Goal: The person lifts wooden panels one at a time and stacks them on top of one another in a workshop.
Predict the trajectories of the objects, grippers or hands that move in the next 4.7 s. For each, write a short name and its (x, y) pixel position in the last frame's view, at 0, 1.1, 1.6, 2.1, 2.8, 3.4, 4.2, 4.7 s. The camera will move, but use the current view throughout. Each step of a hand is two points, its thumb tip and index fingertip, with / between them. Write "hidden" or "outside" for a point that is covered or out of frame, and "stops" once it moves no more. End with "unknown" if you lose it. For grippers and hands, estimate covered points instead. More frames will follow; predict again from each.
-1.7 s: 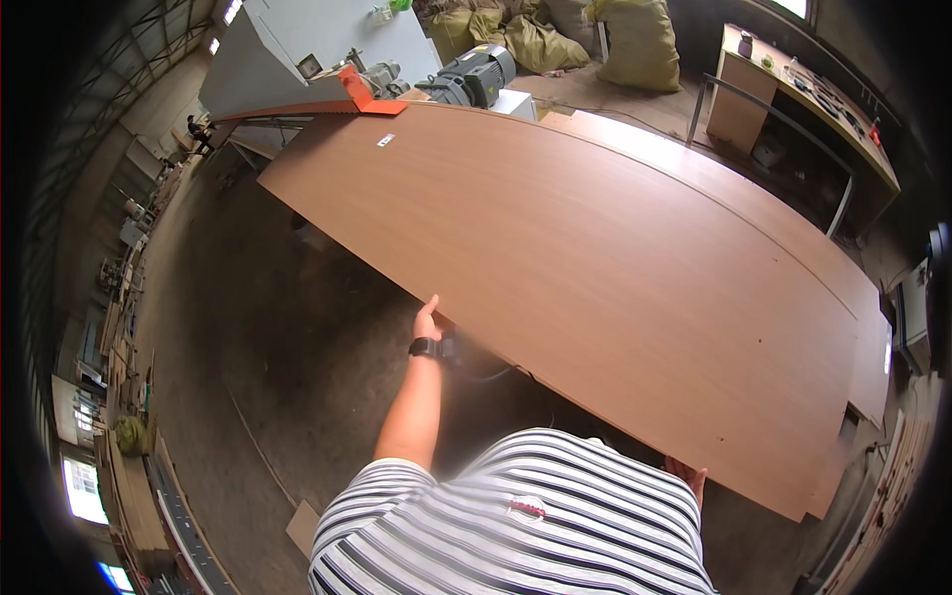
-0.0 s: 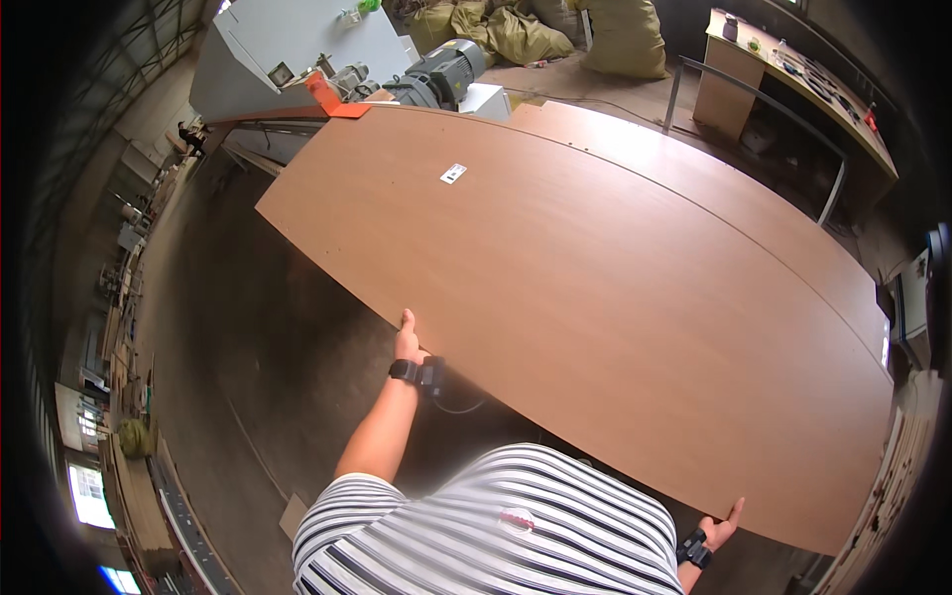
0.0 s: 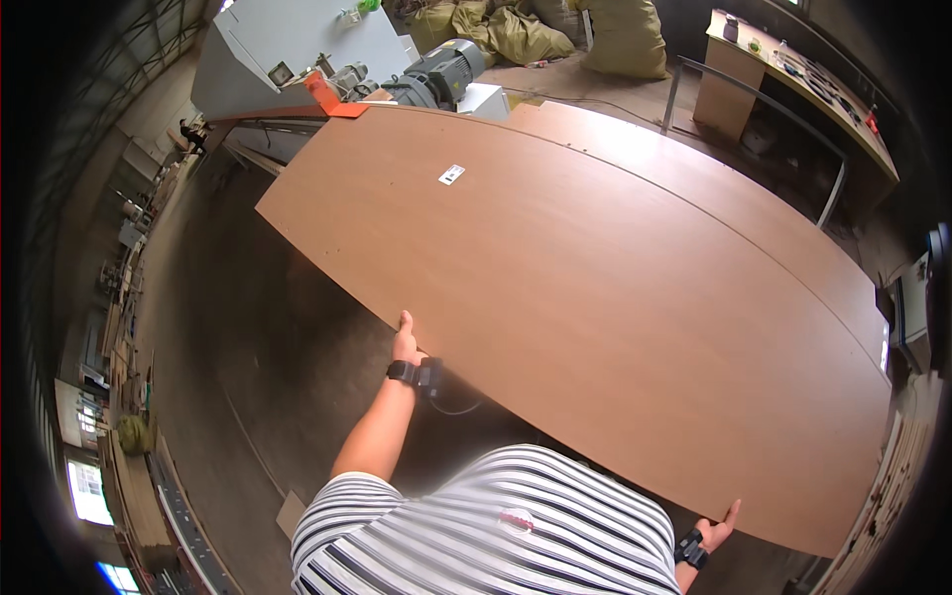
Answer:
long brown wooden panel: (573, 297) (737, 328) (712, 310) (751, 260) (679, 223) stops
left hand: (403, 306)/(423, 305) (556, 354)/(585, 367) (491, 323)/(509, 339) (574, 260)/(586, 271) (593, 340)/(589, 346) (546, 403)/(544, 404) (432, 470)/(436, 474) (464, 464)/(469, 474)
right hand: (739, 499)/(735, 487) (763, 453)/(754, 445) (734, 434)/(732, 433) (792, 362)/(790, 362) (744, 390)/(742, 393) (715, 405)/(712, 407) (626, 430)/(628, 430) (636, 410)/(638, 408)

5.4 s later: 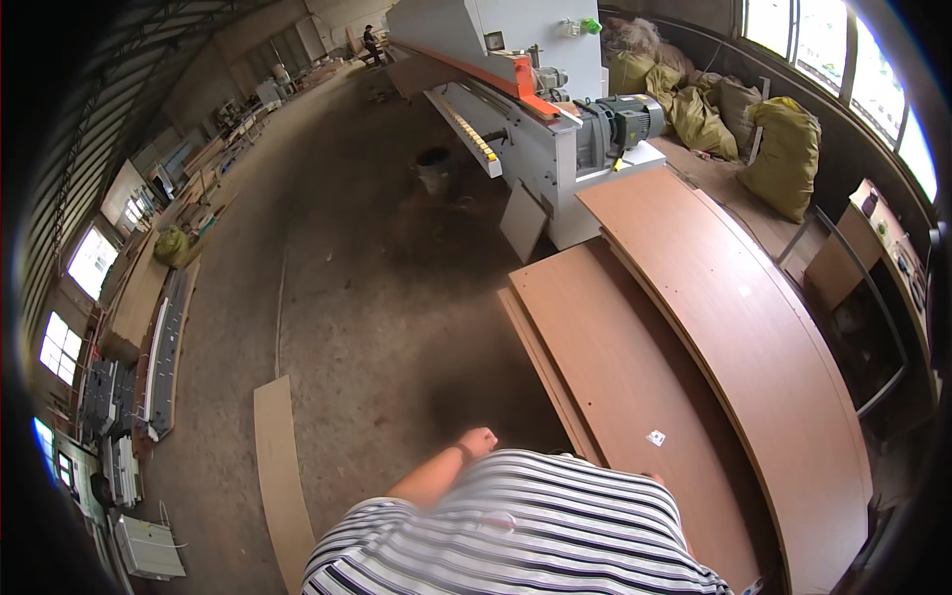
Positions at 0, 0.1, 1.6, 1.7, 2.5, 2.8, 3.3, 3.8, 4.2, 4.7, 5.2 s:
grooved brown wooden panel with drilled holes: (419, 73) (419, 73) (419, 73) (419, 73) (419, 73) (419, 73) (419, 73) (419, 73) (419, 73) (419, 73) (553, 112)
left hand: (496, 435)/(493, 439) (493, 436)/(491, 440) (489, 442)/(485, 446) (485, 441)/(483, 446) (484, 438)/(478, 438) (487, 436)/(483, 435) (468, 430)/(465, 433) (465, 405)/(464, 410) (489, 382)/(490, 387) (455, 272)/(461, 280) (470, 215)/(479, 222)

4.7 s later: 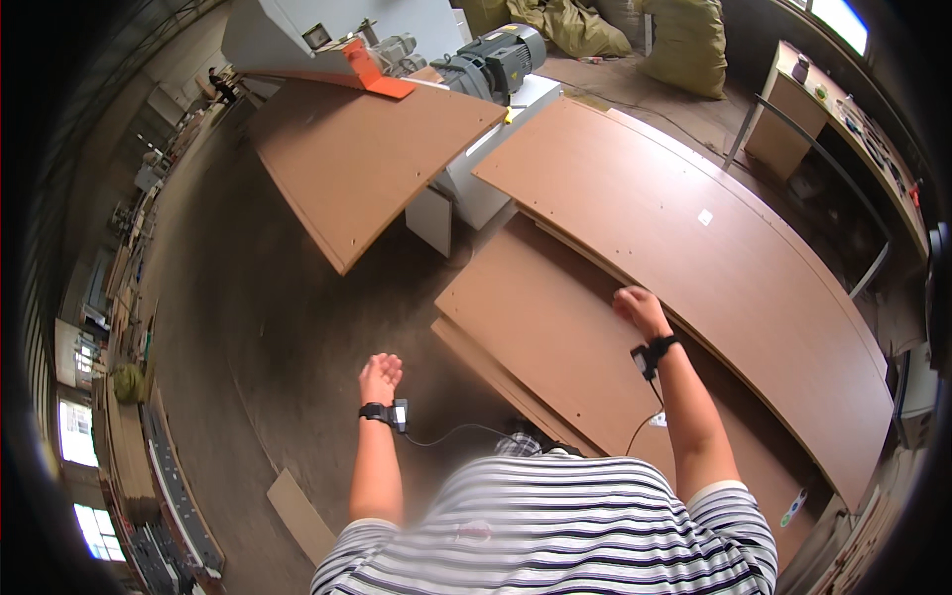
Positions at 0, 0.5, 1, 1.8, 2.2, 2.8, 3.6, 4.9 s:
grooved brown wooden panel with drilled holes: (350, 149) (388, 142) (423, 158) (447, 212) (448, 256) (496, 299) (564, 348) (606, 338)
left hand: (373, 354)/(384, 354) (356, 284)/(371, 281) (394, 325)/(414, 324) (473, 399)/(501, 395) (387, 334)/(415, 344) (430, 331)/(449, 332) (417, 333)/(443, 331) (409, 312)/(424, 314)
right hand: (622, 290)/(618, 295) (549, 128)/(557, 127) (595, 143)/(596, 158) (563, 420)/(550, 419) (604, 449)/(598, 455) (635, 511)/(637, 497) (673, 552)/(669, 537) (726, 542)/(725, 532)

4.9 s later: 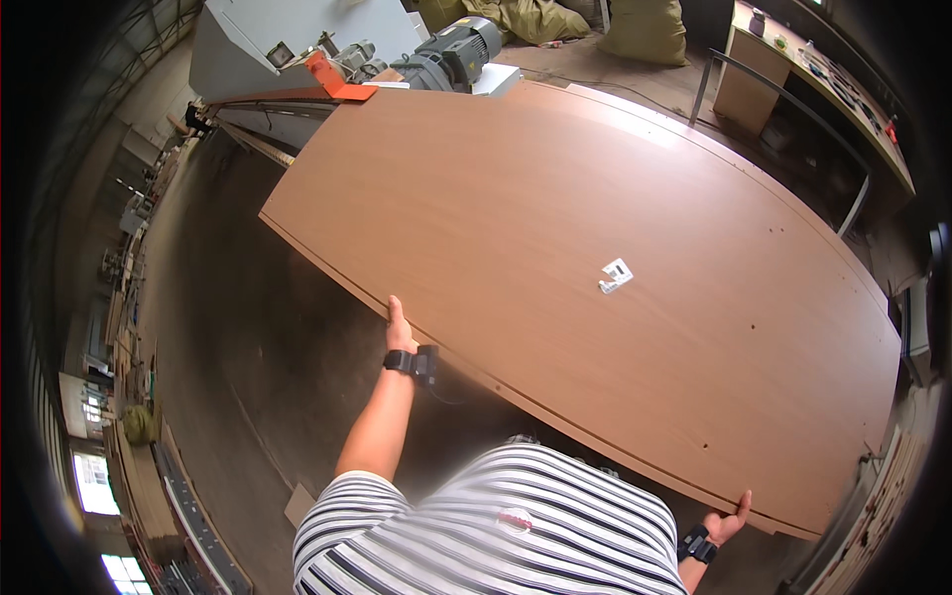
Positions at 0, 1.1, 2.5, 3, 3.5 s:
grooved brown wooden panel with drilled holes: (580, 283) (702, 300) (778, 255) (773, 245) (773, 237)
left hand: (390, 293)/(407, 296) (511, 329)/(545, 344) (614, 275)/(611, 278) (562, 406)/(558, 409) (537, 445)/(536, 448)
right hand: (749, 493)/(746, 482) (713, 447)/(707, 437) (781, 369)/(778, 374) (682, 300)/(693, 277) (722, 307)/(734, 288)

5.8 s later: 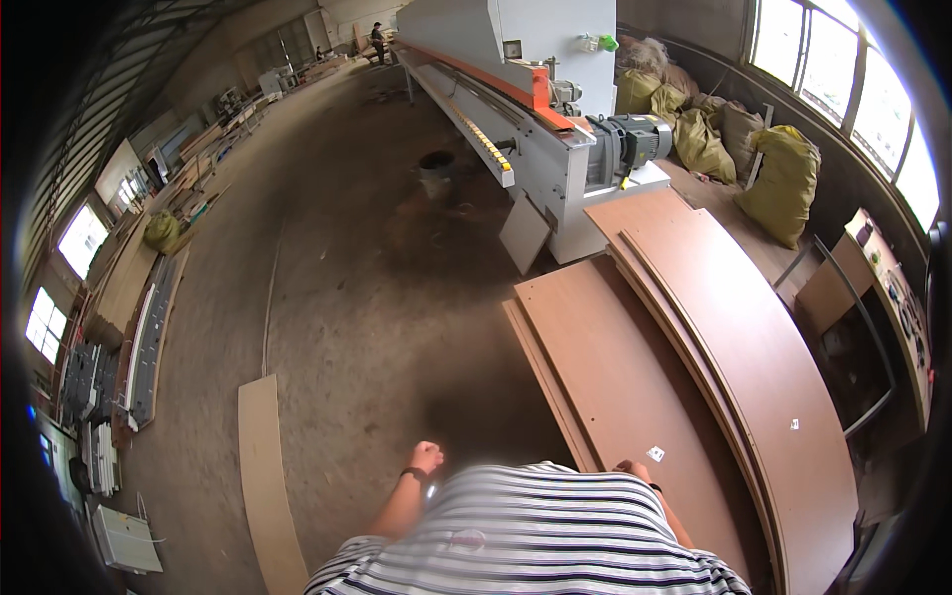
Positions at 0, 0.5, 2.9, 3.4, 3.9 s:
left hand: (434, 444)/(436, 446) (462, 452)/(461, 456) (456, 451)/(453, 453) stops

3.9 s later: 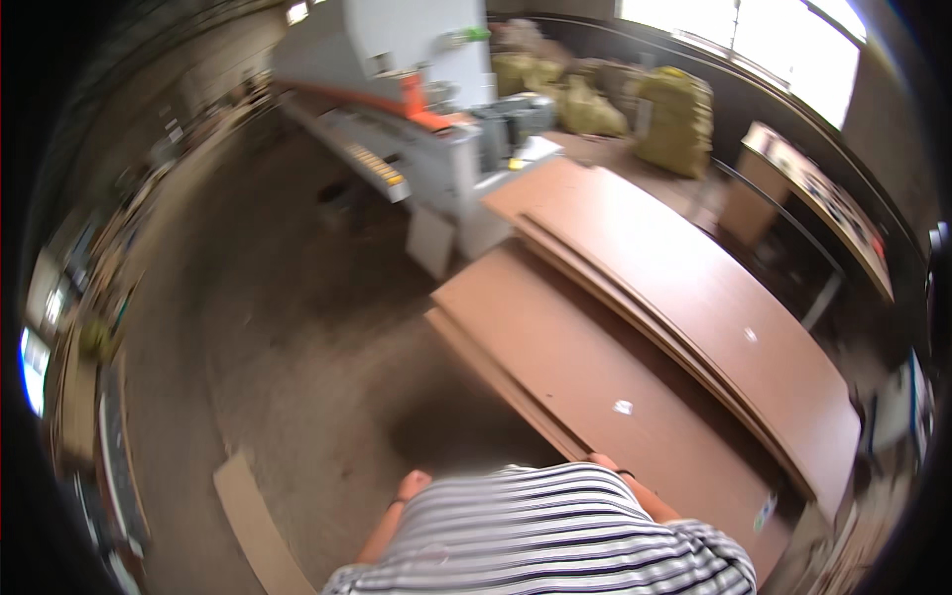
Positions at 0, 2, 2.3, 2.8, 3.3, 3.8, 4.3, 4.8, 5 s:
left hand: (430, 476)/(427, 477) (428, 473)/(428, 475) (426, 472)/(426, 475) (421, 472)/(421, 474) (414, 472)/(417, 475) (406, 471)/(406, 476) (435, 433)/(434, 438) (456, 374)/(458, 381) (452, 324)/(452, 330)

